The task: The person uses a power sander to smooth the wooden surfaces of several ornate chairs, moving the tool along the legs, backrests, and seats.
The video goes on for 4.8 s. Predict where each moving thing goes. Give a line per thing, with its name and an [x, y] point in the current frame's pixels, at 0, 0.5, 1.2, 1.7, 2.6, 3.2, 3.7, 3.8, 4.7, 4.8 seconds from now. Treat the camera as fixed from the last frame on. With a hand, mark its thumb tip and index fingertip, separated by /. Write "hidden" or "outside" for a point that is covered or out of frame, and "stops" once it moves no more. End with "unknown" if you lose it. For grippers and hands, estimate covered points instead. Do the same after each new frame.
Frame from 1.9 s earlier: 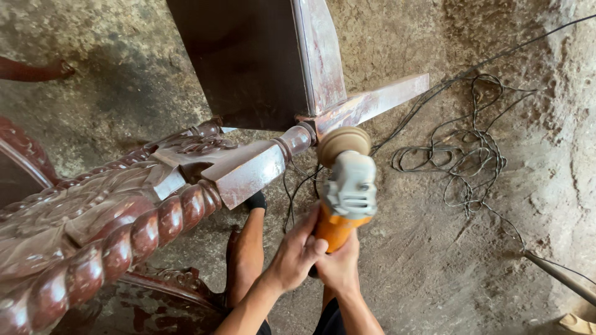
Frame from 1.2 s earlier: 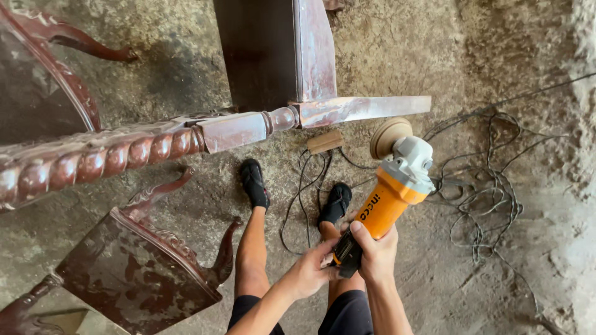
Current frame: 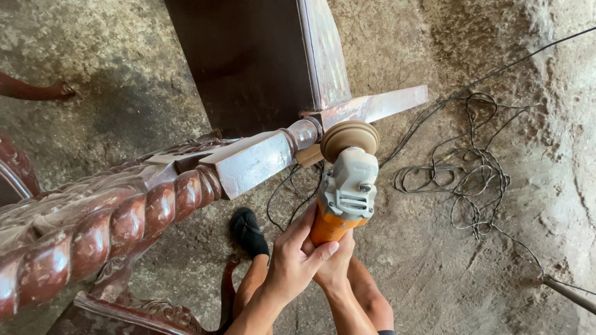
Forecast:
orange power sander: [343, 200] [341, 202] [343, 201] [357, 201] [352, 217] [318, 240] [316, 236] [316, 228] [313, 220] [312, 221]
left hand: [336, 242]/[316, 198] [334, 245]/[314, 201] [341, 247]/[317, 202] [345, 248]/[328, 205] [341, 318]/[321, 279] outside/[287, 301] [335, 276]/[298, 243] [337, 273]/[301, 239] [334, 260]/[298, 231] [335, 262]/[299, 231]
right hand: [301, 237]/[325, 215] [301, 237]/[325, 215] [308, 236]/[328, 217] [321, 238]/[341, 216] [354, 287]/[353, 251] [327, 301]/[323, 259] [320, 289]/[303, 239] [319, 284]/[301, 236] [320, 273]/[298, 222] [322, 274]/[300, 222]

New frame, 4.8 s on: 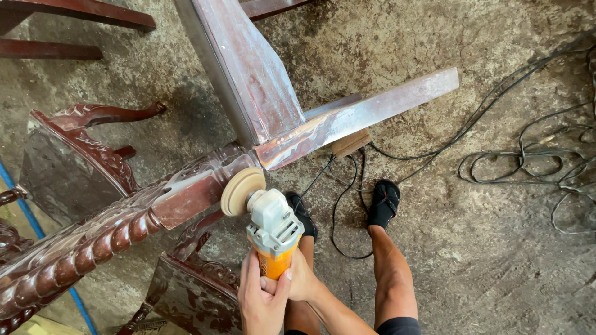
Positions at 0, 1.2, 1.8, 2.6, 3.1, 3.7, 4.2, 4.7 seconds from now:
orange power sander: [272, 235] [270, 237] [407, 262] [363, 315] [388, 316] [444, 329] outside outside
carved dark red wooden chair: [200, 177] [200, 177] [200, 177] [200, 177] [200, 177] [200, 177] [217, 172] [204, 175]
left hand: [288, 273]/[256, 244] [287, 278]/[257, 246] outside outside outside outside outside outside
right hand: [262, 284]/[266, 234] [254, 290]/[264, 243] [366, 317]/[371, 283] outside/[339, 333] outside/[359, 328] outside outside outside

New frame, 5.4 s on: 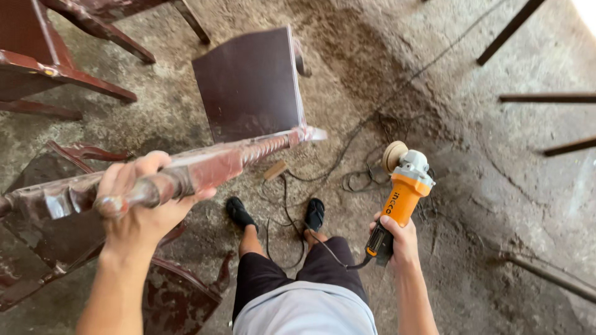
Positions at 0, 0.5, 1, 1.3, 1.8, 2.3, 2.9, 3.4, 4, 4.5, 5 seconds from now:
orange power sander: [403, 194] [431, 226] [416, 220] [401, 201] [382, 171] [350, 158] [347, 153] [346, 154] [344, 156] [357, 171] [332, 170]
carved dark red wooden chair: [233, 149] [252, 157] [280, 135] stops
left hand: [216, 192]/[165, 160] [376, 152]/[368, 135] [390, 201]/[388, 175] [369, 244]/[367, 229] [372, 220]/[369, 206] [353, 174]/[341, 162] [351, 166]/[342, 155] [350, 167]/[341, 157] [348, 169]/[339, 158] [361, 187]/[353, 176] [339, 185]/[333, 176]
right hand: [383, 218]/[380, 214] [411, 246]/[408, 242] [396, 237]/[393, 226] [390, 214]/[384, 212] [379, 182]/[380, 176] [340, 172]/[346, 166] [336, 167]/[343, 164] [334, 169]/[342, 165] [333, 170]/[341, 166] [350, 188]/[356, 185] [334, 190]/[339, 179]

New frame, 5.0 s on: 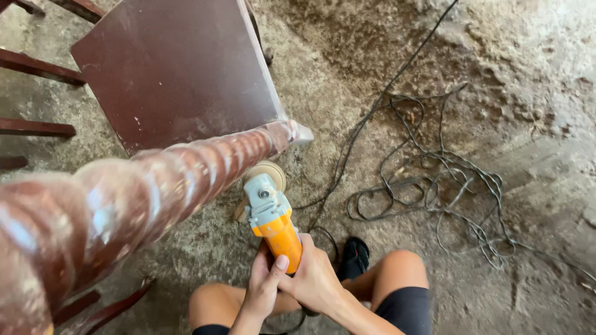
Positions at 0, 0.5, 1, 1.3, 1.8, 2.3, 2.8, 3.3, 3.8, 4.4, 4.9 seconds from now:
orange power sander: [275, 225] [270, 207] [273, 200] [274, 198] [274, 199] [278, 199] [279, 200] [276, 200] [273, 197] [274, 197] [281, 198]
left hand: [284, 260]/[285, 232] [278, 236]/[279, 211] [279, 227]/[282, 203] [280, 225]/[284, 202] [281, 227]/[284, 202] [284, 228]/[287, 204] [286, 230]/[289, 205] [284, 231]/[289, 204] [279, 227]/[287, 201] [280, 228]/[288, 203] [289, 232]/[294, 204]
right hand: [273, 272]/[293, 241] [270, 249]/[286, 223] [272, 242]/[289, 219] [272, 240]/[291, 218] [274, 241]/[291, 217] [278, 241]/[294, 218] [280, 243]/[296, 220] [279, 240]/[296, 215] [274, 239]/[292, 212] [275, 238]/[292, 213] [283, 241]/[299, 214]

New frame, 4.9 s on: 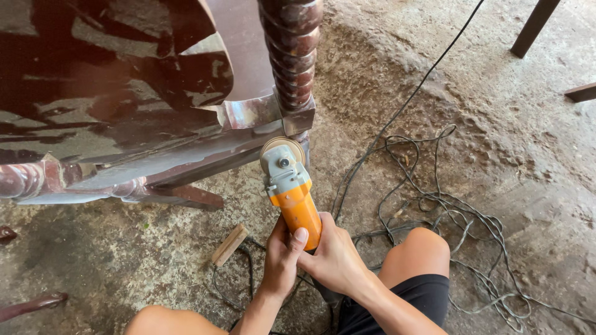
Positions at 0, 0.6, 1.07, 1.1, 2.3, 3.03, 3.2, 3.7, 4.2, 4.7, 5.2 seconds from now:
orange power sander: [293, 195] [322, 197] [324, 207] [323, 207] [322, 201] [339, 193] [335, 191] [331, 193] [332, 195] [339, 184] [351, 176]
left hand: [303, 231]/[304, 208] [333, 232]/[327, 207] [342, 238]/[333, 215] [341, 238]/[332, 215] [340, 231]/[331, 211] [346, 221]/[329, 192] [340, 221]/[324, 192] [334, 222]/[317, 193] [335, 224]/[319, 195] [348, 211]/[330, 184] [364, 204]/[347, 178]
right hand: [292, 247]/[310, 220] [321, 249]/[333, 224] [327, 253]/[335, 227] [325, 253]/[334, 226] [327, 247]/[334, 217] [321, 237]/[326, 213] [314, 237]/[319, 215] [311, 238]/[315, 215] [312, 238]/[317, 215] [325, 229]/[327, 210] [341, 220]/[340, 202]

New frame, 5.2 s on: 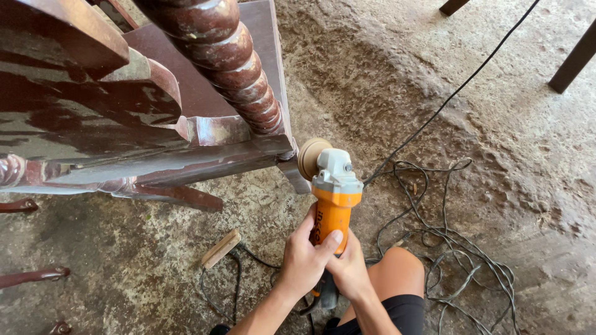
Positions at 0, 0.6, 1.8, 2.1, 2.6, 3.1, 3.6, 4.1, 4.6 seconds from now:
orange power sander: [333, 201] [338, 191] [257, 251] [239, 259] [319, 251] [363, 232] [452, 274] outside hidden
carved dark red wooden chair: [144, 128] [144, 128] [144, 128] [144, 128] [144, 128] [144, 128] [84, 100] [83, 229] [17, 114]
left hand: [339, 233]/[328, 203] [350, 221]/[328, 193] [263, 290]/[249, 261] [246, 295]/[238, 263] [162, 277]/[130, 234] unknown
right hand: [317, 244]/[321, 225] [330, 238]/[327, 220] [275, 301]/[273, 268] [247, 309]/[249, 267] [289, 297]/[302, 269] [323, 269]/[332, 250] outside/[407, 307] outside unknown

